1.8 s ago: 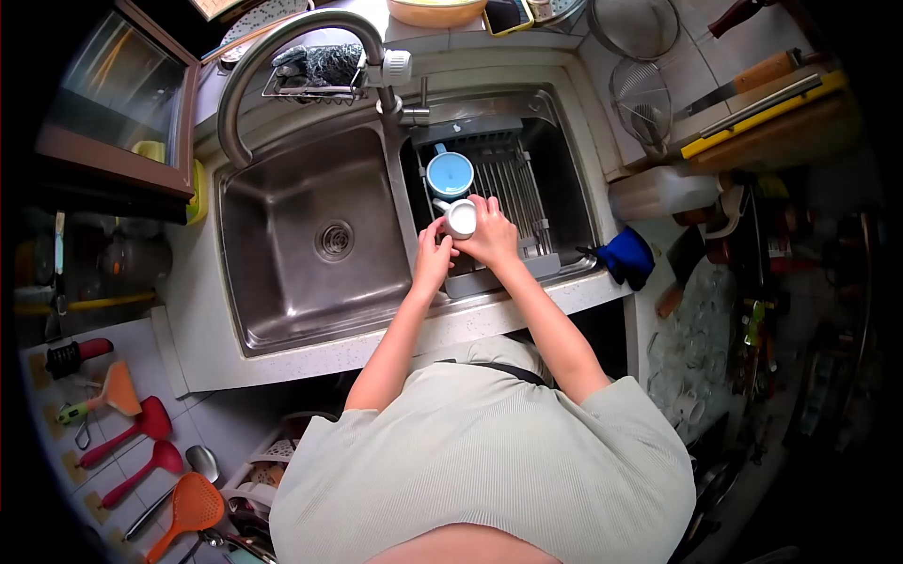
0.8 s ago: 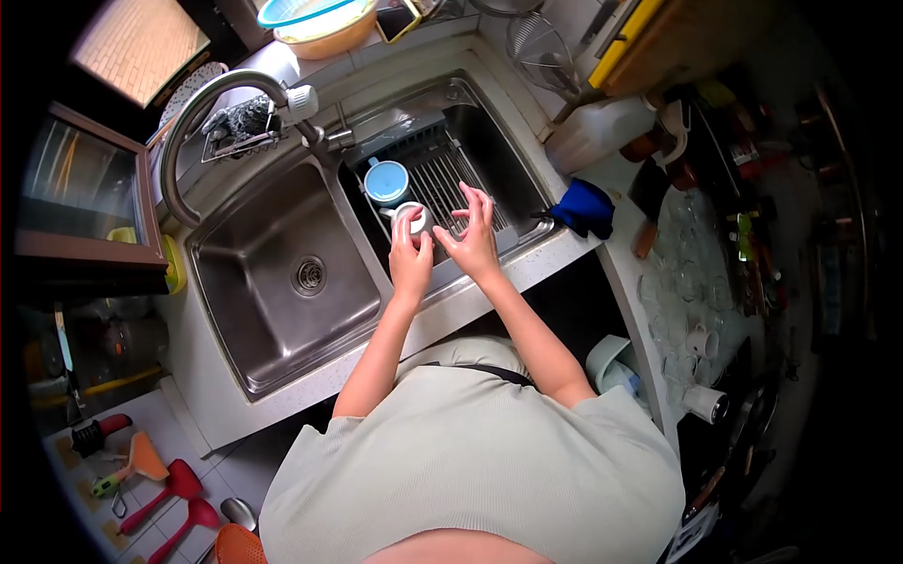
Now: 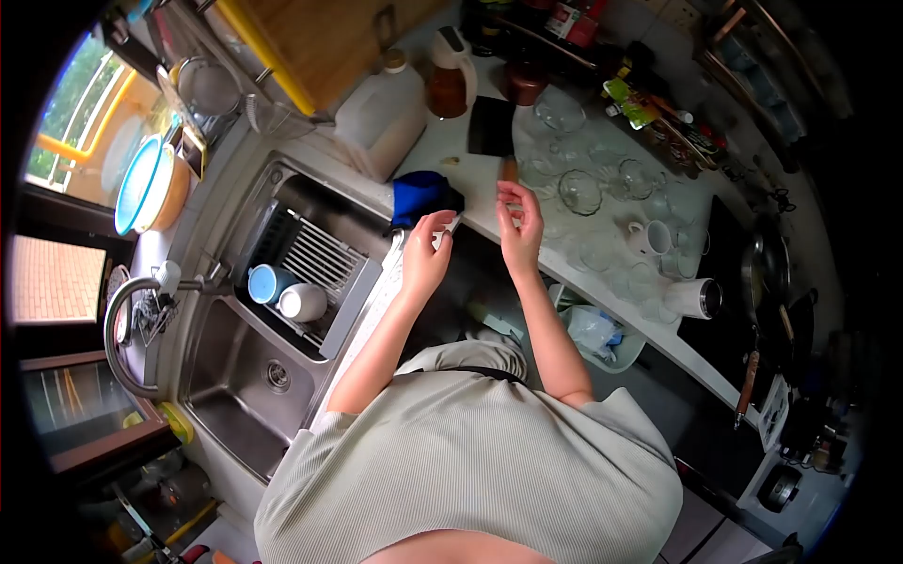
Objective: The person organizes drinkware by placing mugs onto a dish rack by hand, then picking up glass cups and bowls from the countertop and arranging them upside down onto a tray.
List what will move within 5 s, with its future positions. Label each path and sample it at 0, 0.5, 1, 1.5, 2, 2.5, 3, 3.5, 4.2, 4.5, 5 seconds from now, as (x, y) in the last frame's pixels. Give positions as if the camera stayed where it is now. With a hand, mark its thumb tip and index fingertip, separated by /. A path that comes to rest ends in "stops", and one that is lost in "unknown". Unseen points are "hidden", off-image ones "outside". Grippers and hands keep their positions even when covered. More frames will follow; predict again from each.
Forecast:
clear glass mug: (559, 113) (559, 113) (554, 117) (553, 103) (533, 90) (404, 197) (319, 275) (303, 285) (279, 245) stops
left hand: (447, 233)/(451, 215) (535, 147)/(535, 130) (540, 115)/(519, 112) (536, 108)/(524, 109) (510, 105)/(498, 99) (378, 220)/(382, 207) (308, 307)/(322, 290) (292, 308)/(314, 301) (269, 280)/(290, 280) (283, 276)/(282, 270) (280, 271)/(280, 269)
right hand: (499, 202)/(502, 185) (597, 124)/(600, 113) (576, 118)/(581, 125) (578, 104)/(580, 110) (561, 79)/(567, 81) (442, 179)/(435, 165) (350, 291)/(322, 235) (324, 295)/(291, 292) (288, 268)/(279, 220) stops

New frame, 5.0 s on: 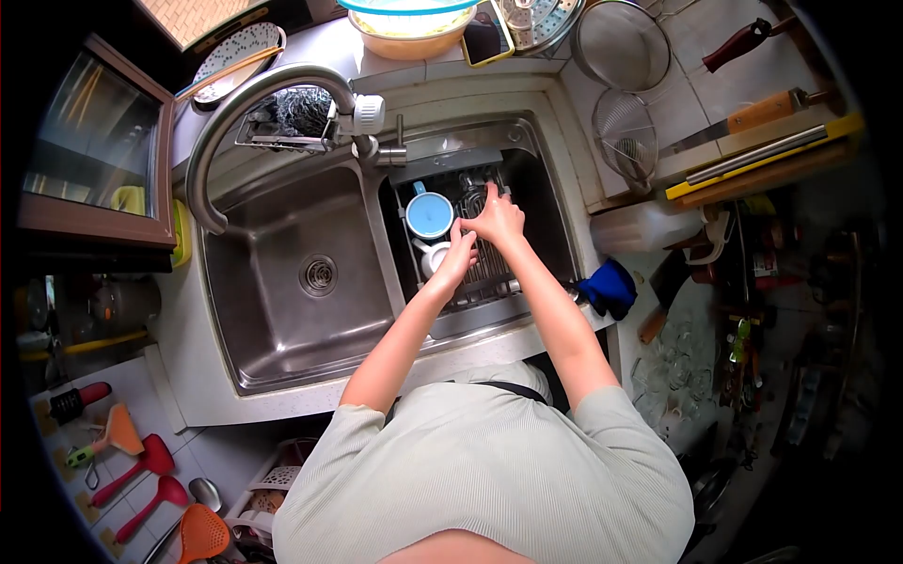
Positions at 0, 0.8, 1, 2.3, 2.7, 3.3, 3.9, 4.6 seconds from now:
left hand: (472, 231)/(456, 219) (471, 219)/(455, 210) (472, 222)/(457, 212) (588, 327)/(601, 315) (646, 386)/(656, 381) (686, 429)/(690, 423) (696, 411)/(697, 389) (716, 416)/(716, 403)
right hand: (461, 222)/(493, 184) (459, 215)/(490, 179) (462, 216)/(491, 178) (614, 328)/(636, 315) (670, 401)/(685, 391) (698, 442)/(702, 438) (695, 428)/(692, 430) (710, 447)/(715, 444)

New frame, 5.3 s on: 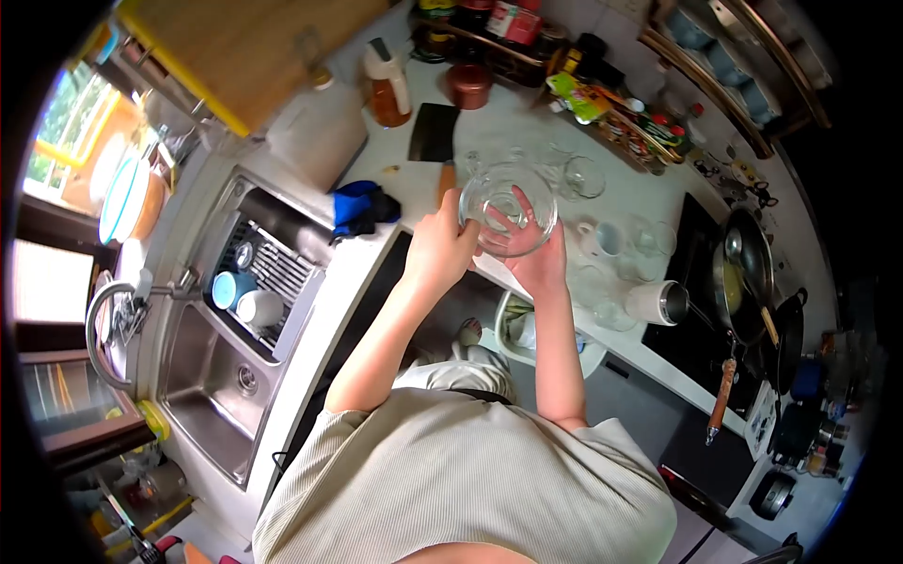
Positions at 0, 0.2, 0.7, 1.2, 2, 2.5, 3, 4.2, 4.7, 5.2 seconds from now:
wide clear glass mug: (506, 210) (418, 230) (281, 287) (265, 281) (258, 284) (269, 280) (277, 277) stops
left hand: (471, 224)/(463, 202) (382, 252)/(378, 227) (272, 310)/(278, 290) (262, 306)/(270, 295) (247, 314)/(241, 306) (260, 311)/(258, 306) (274, 308)/(269, 297) (278, 291)/(276, 276) (375, 266)/(377, 250) (525, 274)/(535, 259)
right hand: (554, 206)/(512, 188) (474, 212)/(420, 204) (306, 267)/(284, 261) (266, 278)/(268, 262) (273, 302)/(253, 264) (285, 299)/(257, 269) (287, 290)/(261, 265) (293, 284)/(279, 262) (397, 263)/(392, 240) (564, 284)/(578, 262)

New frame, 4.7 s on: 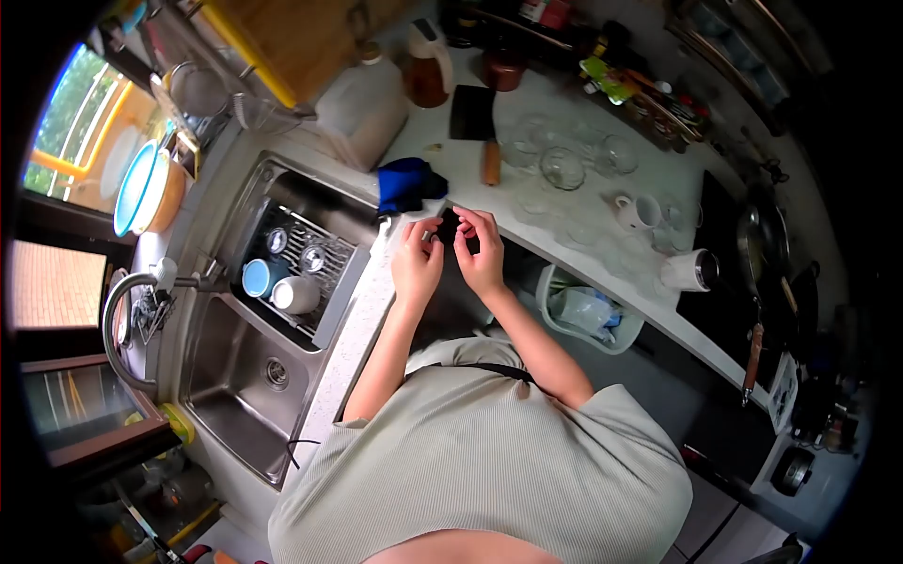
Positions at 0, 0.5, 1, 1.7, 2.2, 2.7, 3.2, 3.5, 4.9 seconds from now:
white steel-lined tumbler: (689, 269) (689, 269) (689, 269) (697, 275) (711, 259) (583, 222) (400, 232) (374, 212) (262, 252)
left hand: (436, 237)/(438, 221) (582, 240)/(591, 226) (679, 287)/(688, 258) (707, 295)/(710, 252) (724, 287)/(729, 227) (627, 263)/(578, 182) (391, 245)/(361, 227) (323, 215)/(350, 211) (273, 294)/(266, 285)
right hand: (460, 233)/(457, 208) (619, 248)/(632, 227) (702, 296)/(733, 290) (695, 300)/(719, 287) (712, 294)/(742, 273) (632, 232)/(621, 201) (446, 231)/(424, 226) (377, 241)/(403, 203) (263, 272)/(247, 228)

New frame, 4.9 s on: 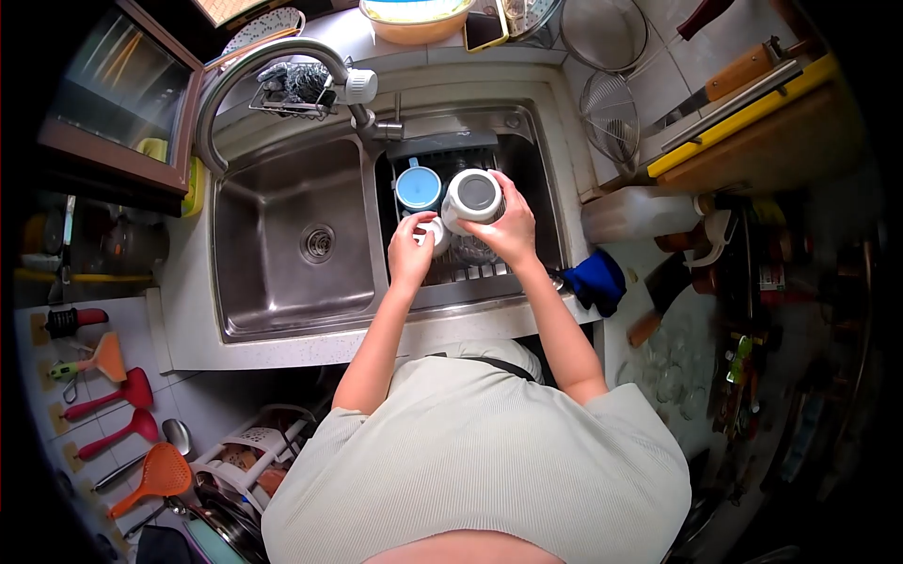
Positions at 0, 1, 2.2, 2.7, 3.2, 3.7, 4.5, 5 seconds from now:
white steel-lined tumbler: (473, 200) (438, 202) stops
left hand: (432, 232)/(432, 215) (415, 226)/(409, 183) (394, 228)/(384, 192) (455, 261)/(468, 248) (541, 342)/(556, 341) (613, 419)/(626, 418) (660, 450)/(674, 443) (663, 434)/(669, 428)
right hand: (460, 221)/(491, 173) (432, 232)/(441, 172) (474, 238)/(496, 188) (515, 268)/(548, 238) (569, 351)/(597, 337) (636, 435)/(657, 427) (654, 456)/(681, 454) (660, 456)/(684, 452)

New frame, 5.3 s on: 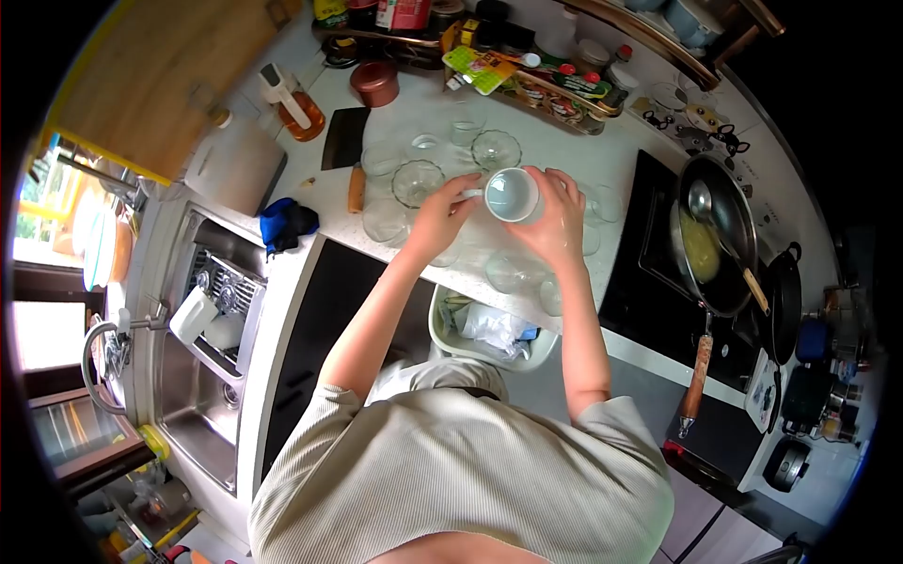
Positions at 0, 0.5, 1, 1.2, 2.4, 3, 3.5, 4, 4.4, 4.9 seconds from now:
white mug with dark print: (512, 196) (337, 214) (239, 276) (239, 273) (231, 313) (229, 326) stops
left hand: (476, 199)/(479, 187) (289, 241)/(294, 229) (213, 304)/(222, 304) (213, 300)/(226, 301) (224, 337)/(230, 333) (234, 353)/(233, 347) (229, 348)/(231, 344) (226, 349)/(224, 345) (212, 344)/(209, 337) (274, 303)/(273, 294)
right hand: (511, 218)/(527, 172) (326, 253)/(312, 188) (230, 302)/(223, 258) (220, 296)/(219, 256) (215, 328)/(213, 300) (219, 346)/(210, 319) (221, 342)/(209, 315) (218, 339)/(208, 313) (232, 327)/(219, 305) (303, 298)/(295, 270)

